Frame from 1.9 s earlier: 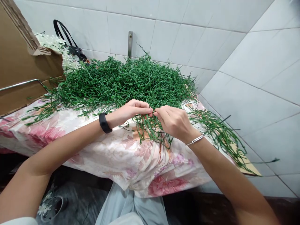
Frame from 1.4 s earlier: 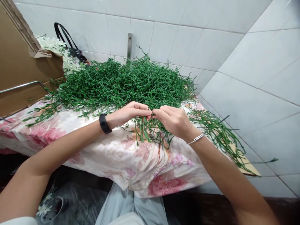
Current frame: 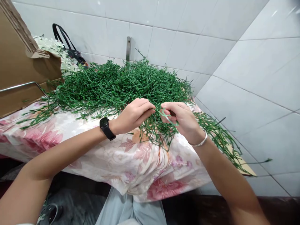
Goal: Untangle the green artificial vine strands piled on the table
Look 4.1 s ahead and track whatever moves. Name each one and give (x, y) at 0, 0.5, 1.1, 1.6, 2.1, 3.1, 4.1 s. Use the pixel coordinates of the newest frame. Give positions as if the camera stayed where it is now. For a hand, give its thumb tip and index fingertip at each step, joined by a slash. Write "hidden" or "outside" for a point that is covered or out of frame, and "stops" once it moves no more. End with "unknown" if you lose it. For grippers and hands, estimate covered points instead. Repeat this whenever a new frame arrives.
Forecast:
green artificial vine strand: (159, 113) (160, 112) (155, 116) (149, 114) (148, 118) (147, 120) (157, 124)
left hand: (154, 111)/(154, 111) (153, 111)/(154, 112) (154, 114)/(153, 114) (155, 113)/(151, 117) (154, 118)/(153, 122) (154, 116)/(153, 121) (152, 132)/(154, 131)
right hand: (162, 104)/(171, 114) (163, 102)/(168, 114) (161, 106)/(161, 114) (160, 113)/(157, 107) (159, 119)/(152, 117) (159, 117)/(155, 114) (162, 119)/(174, 122)

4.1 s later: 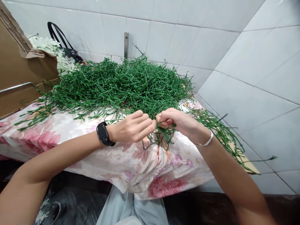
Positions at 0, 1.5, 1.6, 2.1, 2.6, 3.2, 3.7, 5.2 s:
green artificial vine strand: (155, 122) (149, 112) (149, 113) (149, 111) stops
left hand: (150, 131)/(152, 130) (152, 113)/(148, 110) (151, 114)/(148, 111) (147, 113)/(146, 111) (146, 112)/(146, 110) (150, 113)/(150, 110) (151, 114)/(150, 110) (149, 110)/(149, 110)
right hand: (160, 117)/(173, 120) (156, 109)/(152, 111) (157, 109)/(151, 112) (155, 110)/(152, 112) (156, 111)/(153, 111) (159, 111)/(154, 112) (163, 110)/(154, 113) (154, 110)/(154, 113)

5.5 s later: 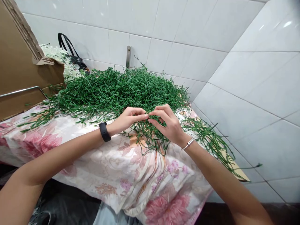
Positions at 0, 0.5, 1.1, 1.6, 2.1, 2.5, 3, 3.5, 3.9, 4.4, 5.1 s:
green artificial vine strand: (148, 118) (147, 120) (147, 118) (147, 121) (151, 121) (148, 120) (152, 122) (148, 121) (149, 121) (153, 121) (149, 119)
left hand: (149, 117)/(147, 121) (149, 122)/(147, 120) (150, 119)/(148, 117) (150, 118)/(146, 122) (151, 122)/(150, 119) (151, 118)/(147, 121) (152, 124)/(151, 120) (148, 118)/(147, 119) (151, 120)/(149, 121) (151, 123)/(150, 118) (151, 119)/(148, 120)
right hand: (152, 121)/(150, 116) (152, 120)/(150, 120) (154, 119)/(150, 116) (152, 122)/(149, 118) (154, 117)/(154, 123) (153, 121)/(151, 119) (155, 119)/(161, 127) (151, 123)/(150, 117) (154, 123)/(152, 121) (155, 118)/(156, 125) (154, 121)/(152, 117)

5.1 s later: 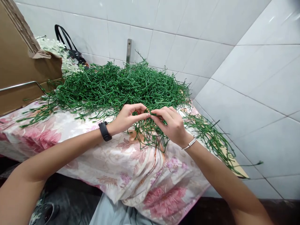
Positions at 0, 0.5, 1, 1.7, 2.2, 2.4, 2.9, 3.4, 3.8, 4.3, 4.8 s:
green artificial vine strand: (149, 116) (153, 116) (151, 113) (154, 117) (153, 118) (153, 118) (148, 115) (140, 106) (145, 116) (147, 120) (148, 117)
left hand: (150, 115)/(147, 116) (151, 119)/(150, 114) (150, 115)/(152, 108) (152, 118)/(159, 108) (152, 118)/(158, 109) (152, 120)/(155, 110) (151, 115)/(149, 117) (145, 107)/(142, 103) (150, 119)/(143, 115) (152, 124)/(147, 119) (150, 116)/(149, 116)
right hand: (153, 118)/(152, 114) (156, 114)/(155, 122) (158, 113)/(154, 115) (161, 109)/(160, 117) (159, 110)/(162, 121) (159, 110)/(162, 119) (154, 117)/(152, 113) (162, 107)/(160, 109) (153, 116)/(152, 114) (150, 119)/(151, 120) (155, 113)/(155, 114)

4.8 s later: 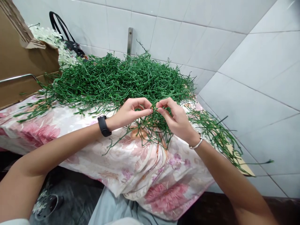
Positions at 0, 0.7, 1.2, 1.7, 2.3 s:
left hand: (154, 111)/(152, 112) (151, 112)/(150, 111) (151, 116)/(150, 118) (154, 115)/(151, 114) (151, 113)/(149, 113)
right hand: (159, 108)/(158, 109) (154, 112)/(153, 111) (154, 117)/(152, 116) (155, 110)/(155, 111) (157, 110)/(158, 115)

